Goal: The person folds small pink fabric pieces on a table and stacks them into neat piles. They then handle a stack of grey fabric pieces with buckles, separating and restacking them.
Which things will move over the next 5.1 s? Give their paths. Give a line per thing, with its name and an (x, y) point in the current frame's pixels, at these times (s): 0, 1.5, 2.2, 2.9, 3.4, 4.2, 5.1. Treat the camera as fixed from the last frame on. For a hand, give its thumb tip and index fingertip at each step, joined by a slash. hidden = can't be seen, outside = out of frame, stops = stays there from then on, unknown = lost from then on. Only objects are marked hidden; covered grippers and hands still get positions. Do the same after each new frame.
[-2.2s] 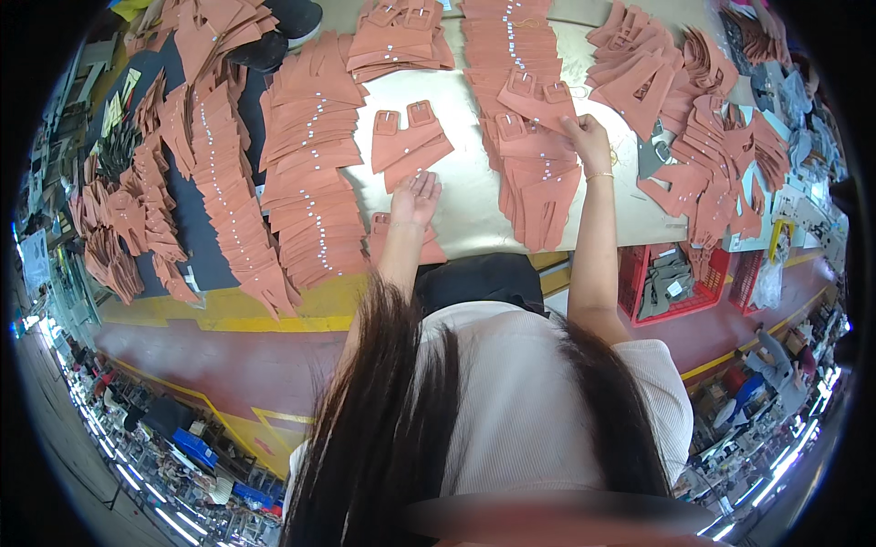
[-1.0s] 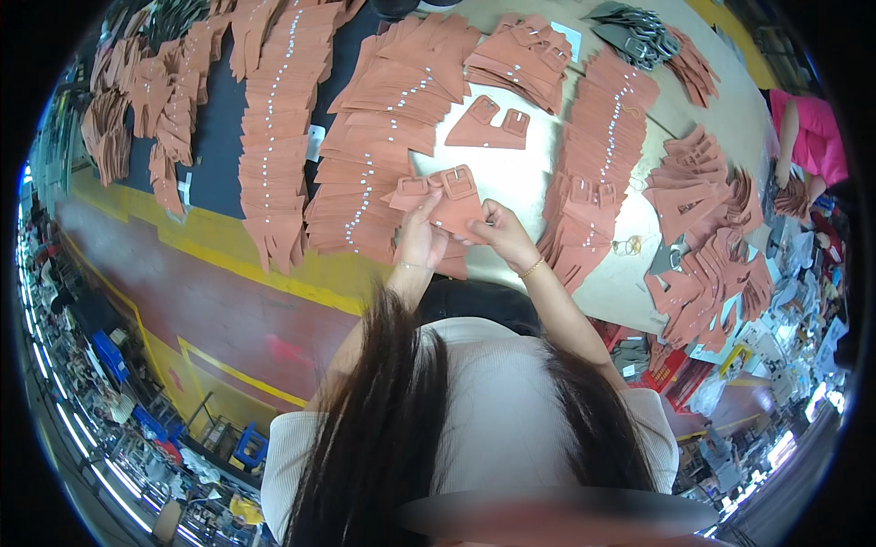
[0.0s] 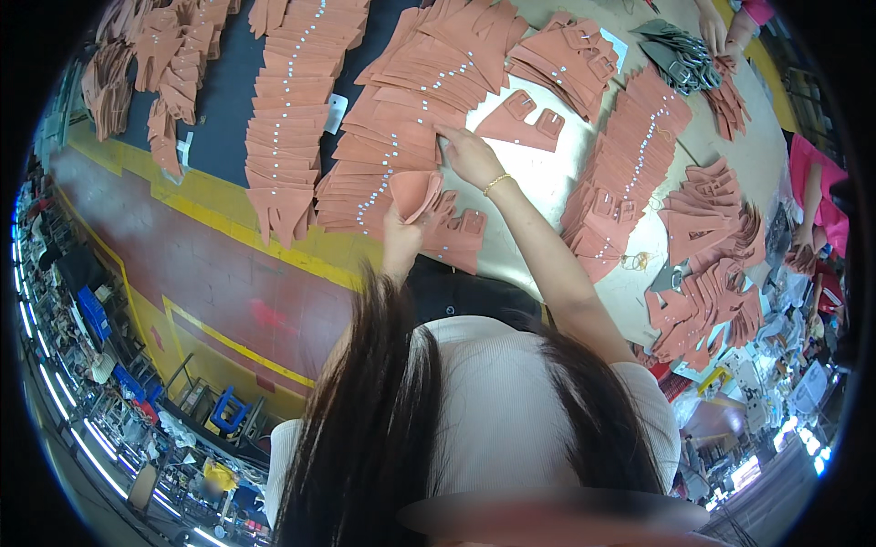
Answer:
small pink buckle piece: (520, 126) (520, 126) (520, 126) (520, 126) (520, 126) (504, 112) (433, 140)
small pink buckle piece: (609, 219) (609, 219) (609, 219) (609, 219) (611, 215) (586, 123) (457, 171)
large slotted pink fabric piece: hidden (485, 194) (716, 269) (693, 238) stops
left hand: (430, 211)/(424, 190) (416, 182)/(436, 187) (618, 239)/(625, 223) (487, 184)/(487, 171) (489, 163)/(490, 160) (516, 120)/(518, 122) (435, 162)/(428, 141)
right hand: (446, 144)/(440, 130) (434, 256)/(435, 242) (657, 253)/(658, 230) (667, 236)/(653, 237) (603, 230)/(622, 225) (608, 149)/(602, 136) (515, 135)/(514, 135)

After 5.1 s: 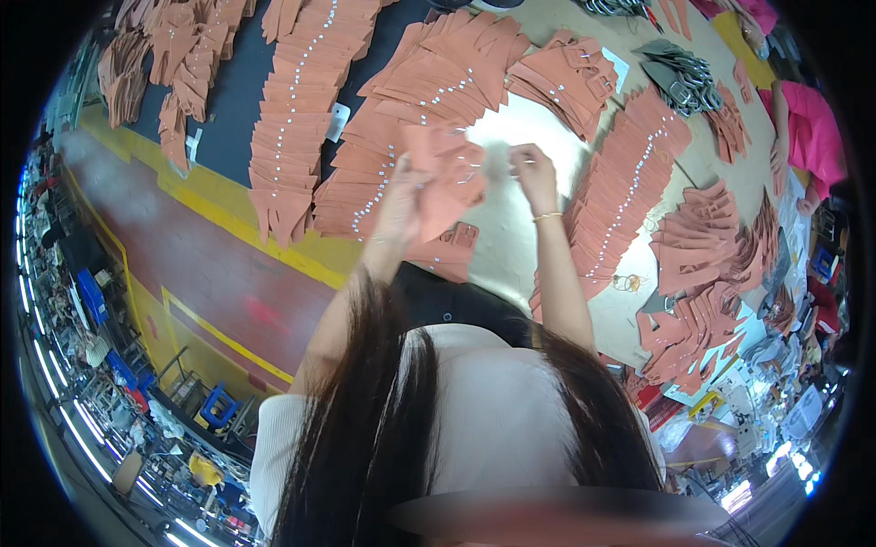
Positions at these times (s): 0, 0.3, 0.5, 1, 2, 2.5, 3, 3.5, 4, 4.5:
small pink buckle piece: (427, 153) (322, 154) (344, 111) (378, 105) (395, 93) hidden hidden hidden hidden hidden
small pink buckle piece: (449, 185) (339, 180) (379, 142) (396, 131) (402, 104) (391, 159) hidden hidden hidden hidden
large slotted pink fabric piece: hidden hidden hidden hidden (464, 132) (580, 202) (503, 242) (625, 293) (679, 282) (683, 266)
left hand: (429, 174)/(424, 154) (321, 160)/(339, 131) (342, 124)/(357, 105) (375, 114)/(399, 103) (381, 96)/(395, 86) (378, 174)/(371, 159) (457, 218)/(458, 197) (553, 262)/(561, 242) (528, 247)/(528, 233) (396, 142)/(399, 136)
right hand: (511, 152)/(510, 152) (429, 131)/(432, 129) (431, 131)/(435, 130) (433, 126)/(437, 127) (431, 173)/(440, 172) (545, 209)/(552, 206) (463, 263)/(472, 262) (578, 267)/(571, 250) (664, 273)/(666, 260) (661, 269)/(651, 270)

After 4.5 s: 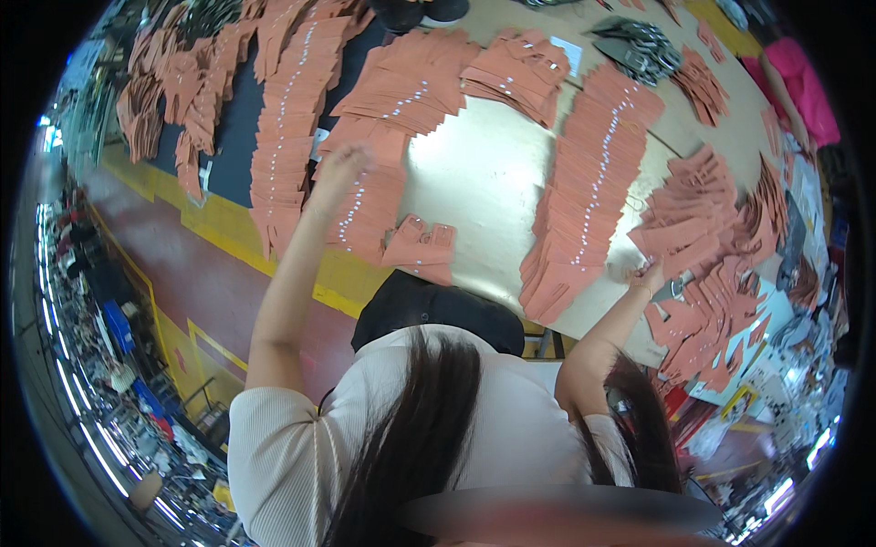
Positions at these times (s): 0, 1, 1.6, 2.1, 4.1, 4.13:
large slotted pink fabric piece: (680, 241) (660, 219) stops
fanned row of pink fabric pieces: (383, 123) (374, 116) (375, 120) (387, 103) (382, 141) (382, 141)
left hand: (365, 153)/(369, 148) (357, 110)/(358, 98) (369, 104)/(366, 89) (373, 102)/(374, 88) (377, 144)/(364, 98) (376, 146)/(364, 98)
right hand: (663, 254)/(652, 256) (409, 117)/(397, 84) (400, 121)/(394, 84) (413, 115)/(397, 88) (413, 140)/(440, 101) (413, 141)/(440, 102)

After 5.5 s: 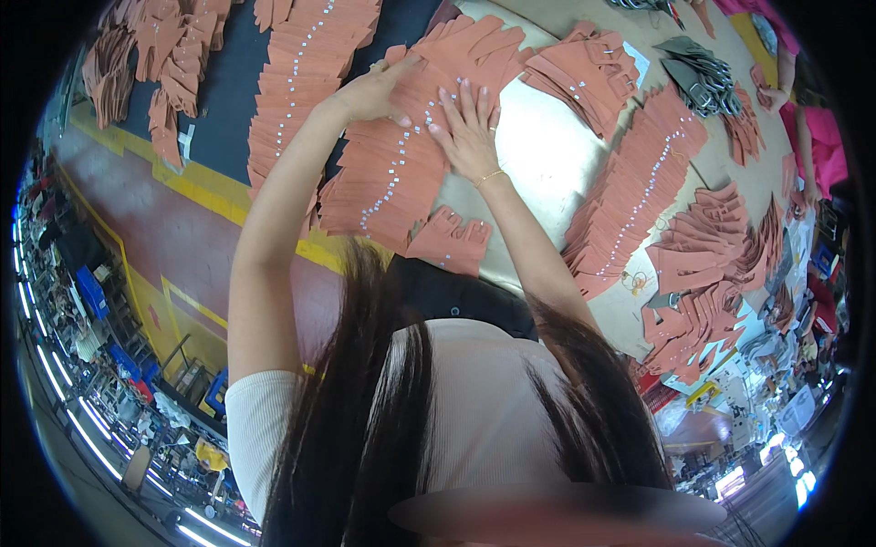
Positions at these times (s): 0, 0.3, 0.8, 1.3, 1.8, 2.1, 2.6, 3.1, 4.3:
fanned row of pink fabric pieces: (413, 131) (413, 130) (416, 124) (422, 111) (428, 102) (428, 104) (424, 111) (418, 116) (406, 126)
left hand: (401, 120)/(413, 57) (405, 108)/(392, 64) (408, 97)/(391, 61) (414, 68)/(395, 45) (420, 38)/(419, 39) (425, 51)/(427, 46) (425, 56)/(424, 50) (409, 95)/(400, 57) (398, 96)/(377, 65)
right hand: (432, 126)/(447, 89) (441, 121)/(457, 86) (460, 90)/(469, 65) (462, 87)/(468, 66) (471, 79)/(475, 77) (469, 83)/(473, 82) (474, 103)/(471, 89) (464, 125)/(483, 93) (488, 186)/(492, 164)

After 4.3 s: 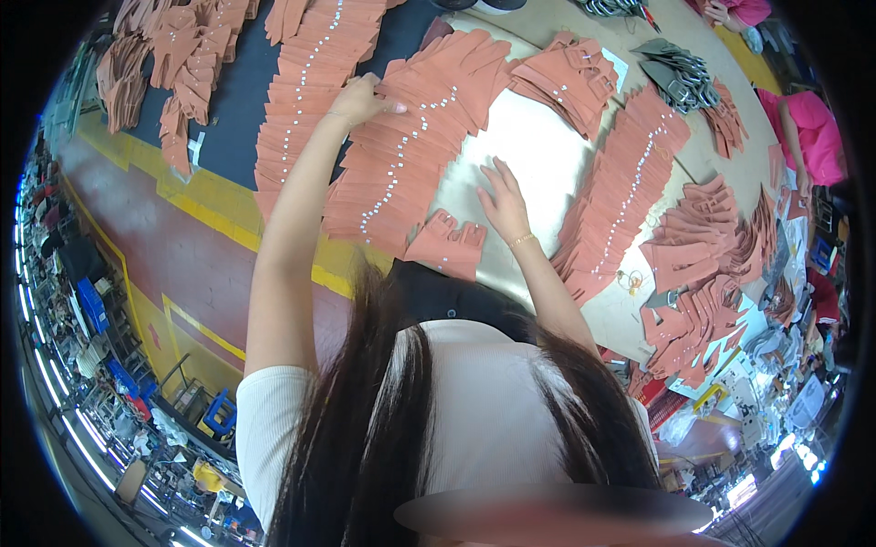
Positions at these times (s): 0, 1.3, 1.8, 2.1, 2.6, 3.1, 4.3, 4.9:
left hand: (396, 107)/(377, 79) (390, 118)/(372, 95) (384, 122)/(362, 110) (384, 119)/(361, 116) (377, 133)/(362, 121) (371, 139)/(358, 141) (387, 291)/(381, 278) (386, 302)/(380, 290)
right hand: (481, 190)/(485, 168) (489, 235)/(486, 220) (490, 238)/(487, 221) (491, 242)/(487, 222) (492, 242)/(487, 223) (478, 244)/(487, 219) outside outside

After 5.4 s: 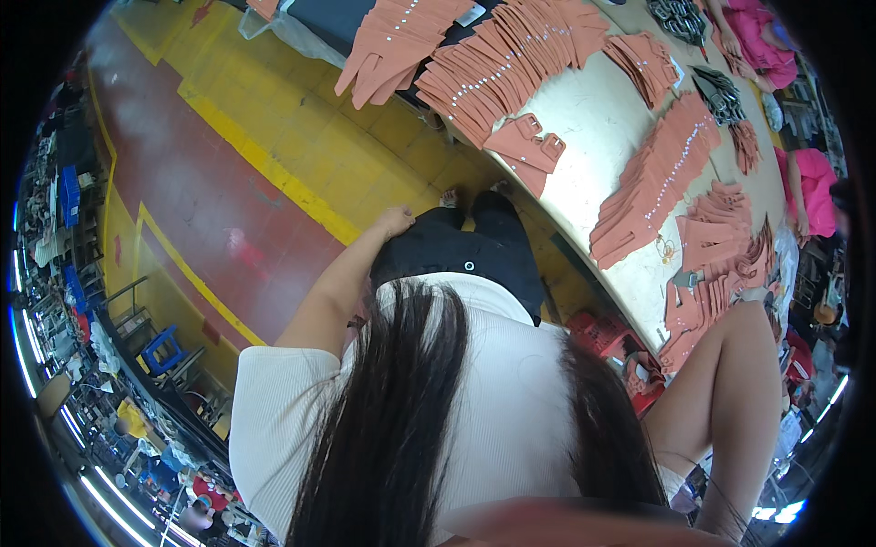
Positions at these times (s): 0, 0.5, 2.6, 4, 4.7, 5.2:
pile of slotted pink fabric pieces: (716, 226) (716, 226) (716, 226) (716, 213) (729, 205) (720, 200)
grey buckle piece: (685, 279) (685, 279) (685, 279) (685, 279) (685, 279) (685, 253)
left hand: (415, 222)/(408, 213) (413, 216)/(408, 207) (568, 247)/(555, 237) (690, 258)/(703, 219) (701, 237)/(707, 198) (665, 253)/(657, 246)
right hand: outside outside (739, 524)/(753, 525) (726, 208)/(714, 208) (740, 207)/(728, 200) (739, 207)/(728, 197)

